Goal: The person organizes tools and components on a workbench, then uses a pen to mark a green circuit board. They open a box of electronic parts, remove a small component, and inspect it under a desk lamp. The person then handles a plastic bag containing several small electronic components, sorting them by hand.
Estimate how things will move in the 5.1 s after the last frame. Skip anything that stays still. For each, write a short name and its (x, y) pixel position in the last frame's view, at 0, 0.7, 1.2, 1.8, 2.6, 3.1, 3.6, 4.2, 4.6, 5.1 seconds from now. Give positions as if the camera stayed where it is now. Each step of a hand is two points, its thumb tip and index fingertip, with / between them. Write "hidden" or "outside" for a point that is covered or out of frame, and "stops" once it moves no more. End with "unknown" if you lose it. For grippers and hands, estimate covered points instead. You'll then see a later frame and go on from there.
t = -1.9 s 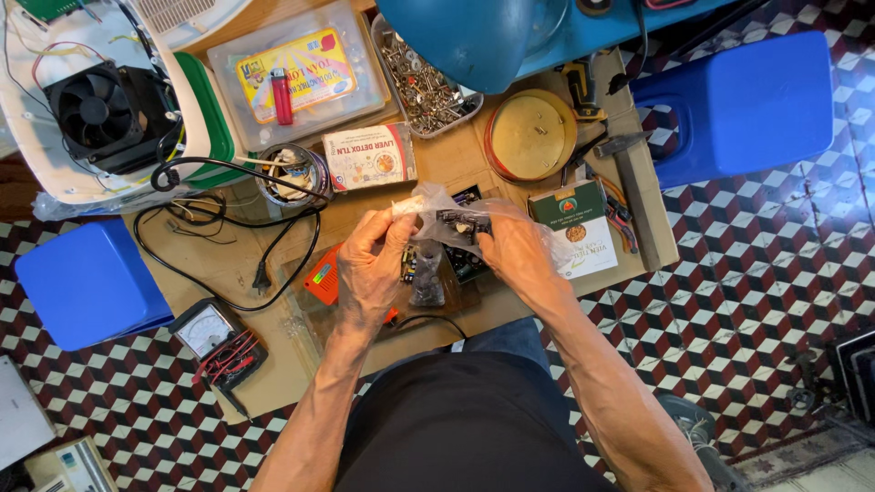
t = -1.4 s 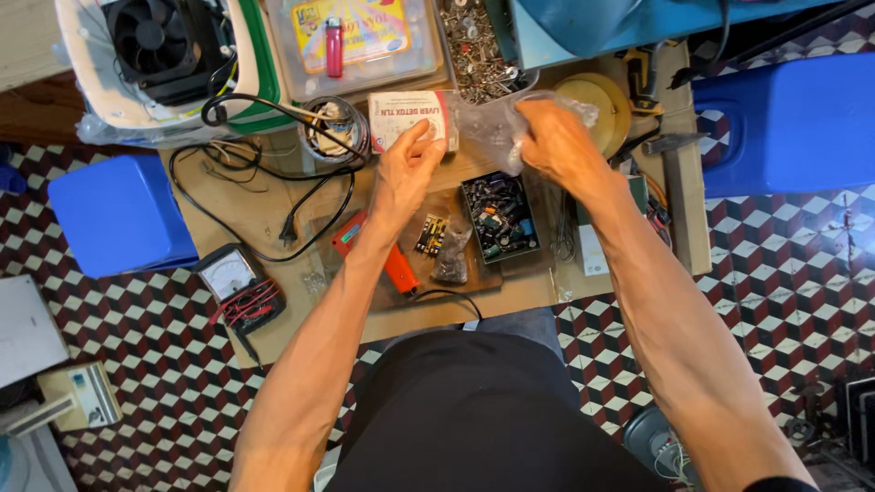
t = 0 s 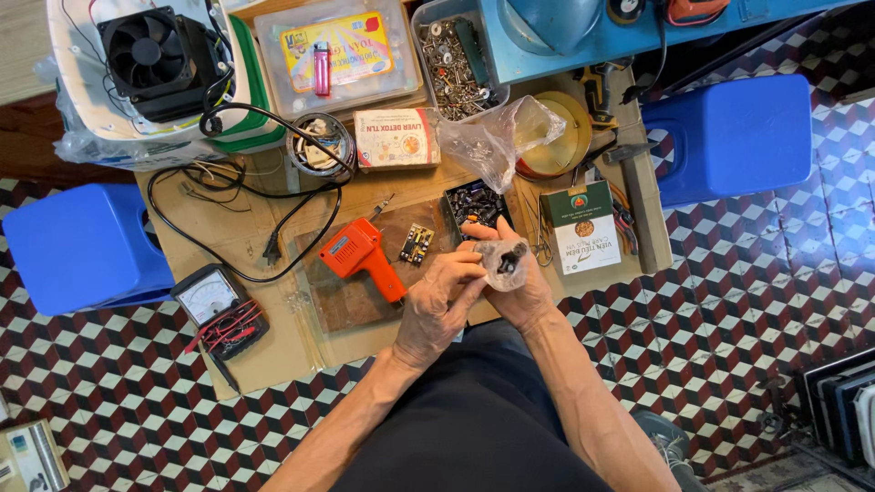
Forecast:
small clear plastic bag: (503, 265) (501, 255) (485, 197) (470, 171) (456, 190) (475, 196) (505, 195) (501, 213) (498, 213) (494, 214)
bunch of black capacitors: (506, 264) (501, 254) (490, 198) (460, 170) (439, 189) (425, 204) (428, 200) (428, 191) (440, 188) (448, 188)
left hand: (482, 279)/(478, 266) (477, 256)/(470, 256) (433, 176)/(457, 164) (442, 154)/(458, 147) (428, 167)/(444, 165) (418, 175)/(429, 177) (415, 174)/(427, 174) (415, 161)/(430, 160) (427, 158)/(441, 159) (439, 156)/(452, 157)
right hand: (512, 219)/(470, 227) (523, 210)/(494, 210) (527, 179)/(514, 163) (496, 171)/(500, 157) (480, 188)/(488, 180) (518, 182)/(513, 183) (552, 191)/(546, 189) (531, 216)/(545, 199) (470, 193)/(469, 166) (473, 183)/(477, 169)

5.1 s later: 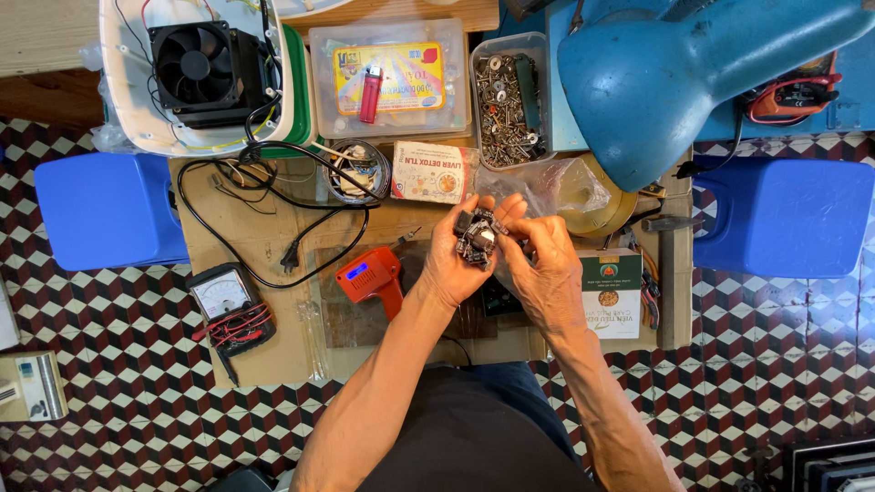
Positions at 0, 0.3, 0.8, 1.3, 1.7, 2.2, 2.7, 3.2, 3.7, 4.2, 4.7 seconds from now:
small cylindrical capacitor: (499, 230) (512, 223) (531, 222) (537, 224) (535, 227) (537, 228) (545, 226) stops
right hand: (503, 241)/(511, 227) (515, 235)/(518, 227) (544, 229)/(527, 225) (550, 233)/(534, 225) (543, 236)/(546, 228) (541, 237)/(547, 215) (544, 236)/(548, 209) (543, 236)/(551, 213) stops

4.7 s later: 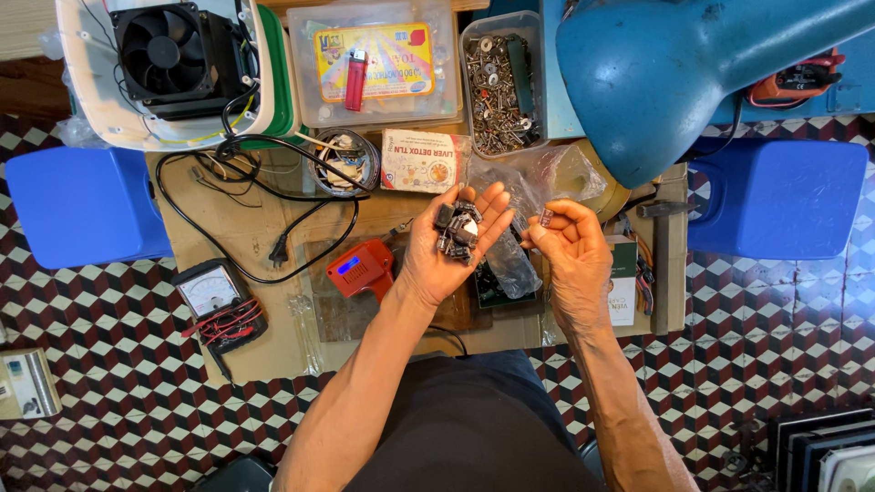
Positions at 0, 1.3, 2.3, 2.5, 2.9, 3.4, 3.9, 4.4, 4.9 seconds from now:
small cylindrical capacitor: (545, 216) hidden hidden hidden hidden hidden hidden (542, 239) (540, 244)
small cylindrical capacitor: hidden (474, 231) (505, 216) (505, 215) (506, 218) (508, 213) (511, 213) (514, 212) (534, 227)
left hand: (452, 188)/(465, 192) (443, 186)/(460, 188) (442, 193)/(477, 169) (445, 194)/(480, 169) (446, 192)/(481, 169) (449, 192)/(485, 175) (450, 191)/(487, 176) (455, 188)/(494, 174) (458, 191)/(495, 177)
right hand: (539, 229)/(549, 205) (492, 237)/(486, 229) (520, 228)/(517, 216) (520, 227)/(516, 216) (520, 230)/(517, 220) (523, 224)/(520, 214) (524, 226)/(522, 215) (515, 224)/(523, 205) (557, 225)/(546, 222)

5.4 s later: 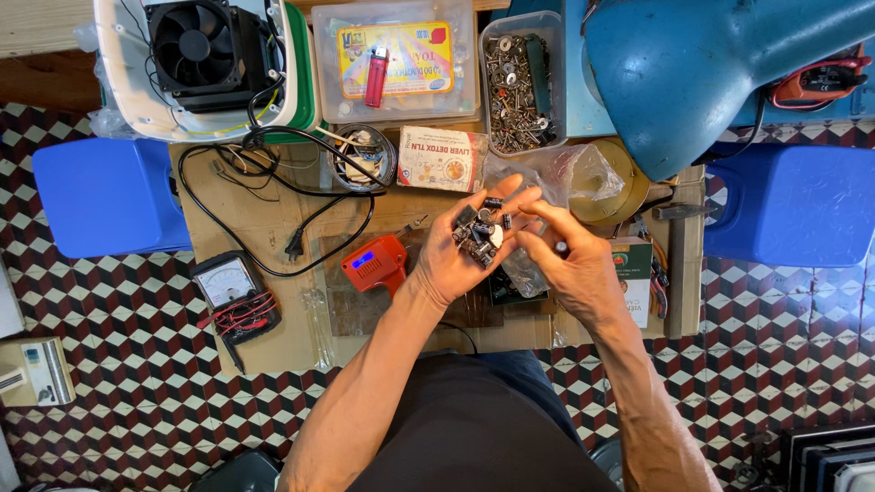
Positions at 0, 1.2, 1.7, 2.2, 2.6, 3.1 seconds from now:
small clear plastic bag: (522, 271) (525, 248) (512, 239) (529, 249) stops
bunch of black capacitors: (480, 231) (414, 249) (419, 253) (434, 257) stops
small cylindrical capacitor: (561, 247) hidden (548, 235) (589, 230) (586, 224) (595, 229)
small cylindrical capacitor: hidden hidden (532, 209) (570, 188) (567, 181) (575, 186)
left hand: (479, 190)/(517, 181) (411, 214)/(440, 196) (415, 215)/(444, 198) (431, 219)/(465, 204) stops
right hand: (527, 238)/(528, 209) (520, 200)/(519, 192) (518, 214)/(534, 199) (557, 196)/(584, 184) (555, 190)/(582, 180) (560, 192)/(591, 185)

